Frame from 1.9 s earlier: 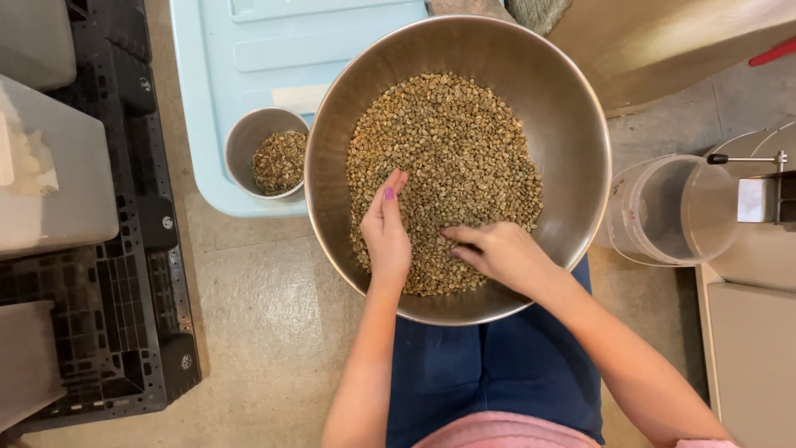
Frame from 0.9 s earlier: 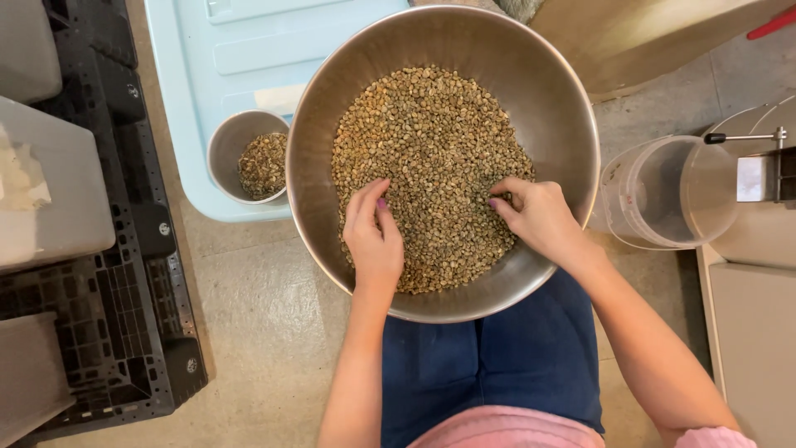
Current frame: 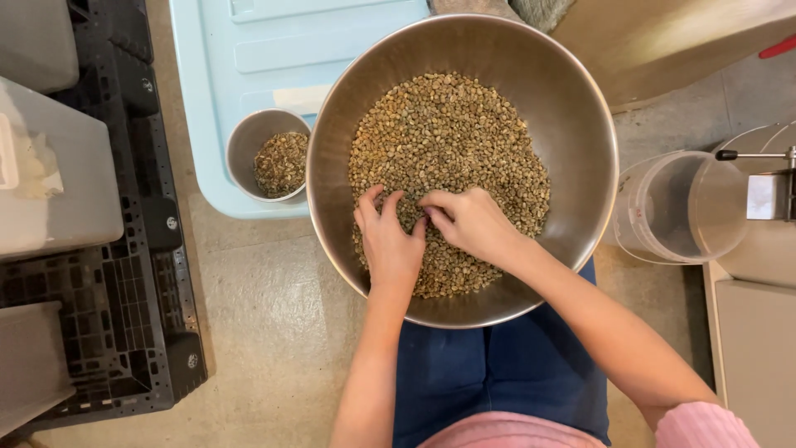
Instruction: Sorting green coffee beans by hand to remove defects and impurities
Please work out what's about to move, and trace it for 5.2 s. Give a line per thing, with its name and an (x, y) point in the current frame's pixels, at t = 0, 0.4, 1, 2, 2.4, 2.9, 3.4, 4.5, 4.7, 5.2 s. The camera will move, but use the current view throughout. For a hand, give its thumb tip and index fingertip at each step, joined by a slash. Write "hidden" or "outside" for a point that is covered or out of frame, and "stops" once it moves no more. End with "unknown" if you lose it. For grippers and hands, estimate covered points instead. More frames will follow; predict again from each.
left hand: (422, 221)/(401, 196) (415, 219)/(397, 196) (393, 210)/(398, 193) (402, 203)/(404, 193) (403, 203)/(404, 192) (405, 205)/(405, 192) (405, 204)/(405, 191) (401, 201)/(399, 188) (362, 199)/(364, 178) (342, 209)/(344, 189)
right hand: (433, 211)/(421, 206) (477, 172)/(465, 163) (506, 188)/(513, 185) (499, 165)/(489, 157) (498, 154)/(490, 144) (495, 154)/(490, 144) (498, 152)/(491, 147) (488, 189)/(486, 194) (470, 182)/(450, 189) (246, 141)/(220, 148)

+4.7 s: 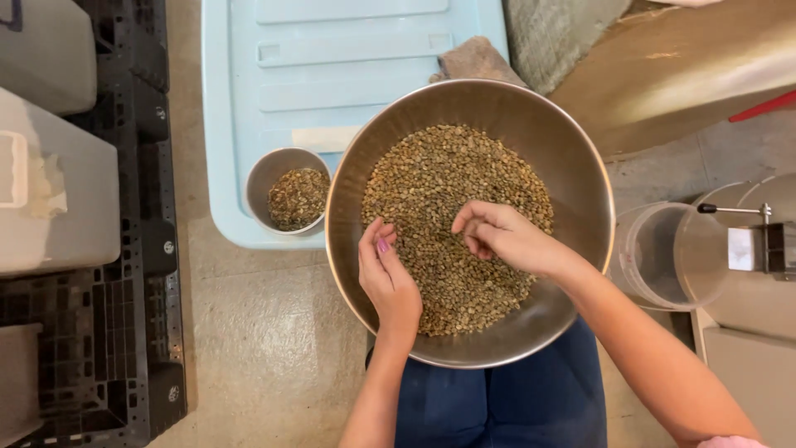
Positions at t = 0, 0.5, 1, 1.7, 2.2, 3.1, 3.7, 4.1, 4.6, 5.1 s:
left hand: (376, 242)/(378, 222) (357, 250)/(358, 231) (386, 248)/(381, 225) (409, 233)/(382, 225) (407, 239)/(383, 227) (394, 233)/(386, 244) (404, 232)/(395, 243) (409, 226)/(406, 228) (409, 226)/(404, 231) (405, 229)/(412, 228)
right hand: (477, 230)/(457, 236) (270, 182)/(246, 187) (529, 268)/(541, 238) (488, 240)/(479, 235) (474, 236)/(487, 233) (465, 208)/(465, 209) (460, 220)/(455, 212) (458, 242)/(454, 216) (467, 254)/(452, 236) (484, 251)/(467, 237)

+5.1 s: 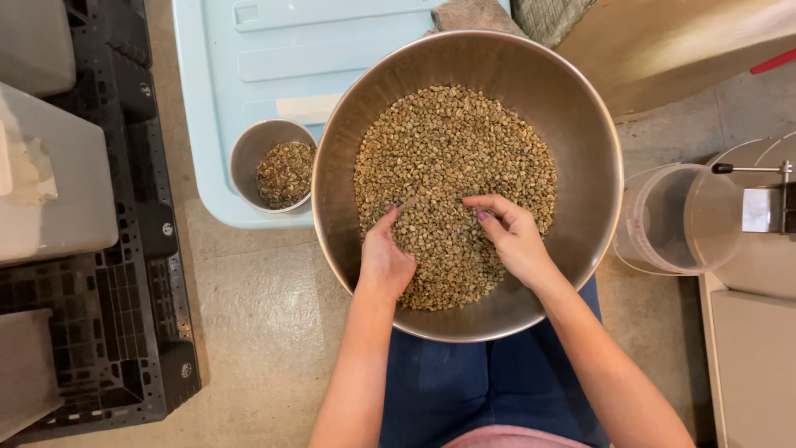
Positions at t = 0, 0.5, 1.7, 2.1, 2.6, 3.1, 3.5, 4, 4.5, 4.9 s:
left hand: (399, 195)/(408, 194) (405, 194)/(399, 204) (380, 194)/(368, 177) (381, 181)/(377, 173) (391, 193)/(389, 191) (406, 176)/(403, 172) (401, 190)/(400, 184) (401, 188)/(406, 181) (401, 188)/(417, 178) (400, 190)/(423, 176)
right hand: (485, 216)/(467, 202) (488, 207)/(468, 198) (547, 164)/(538, 152) (491, 145)/(496, 154) (479, 162)/(487, 172) (478, 165)/(449, 173) (479, 168)/(450, 175) (469, 180)/(443, 172) (466, 190)/(444, 178) (473, 189)/(454, 173)

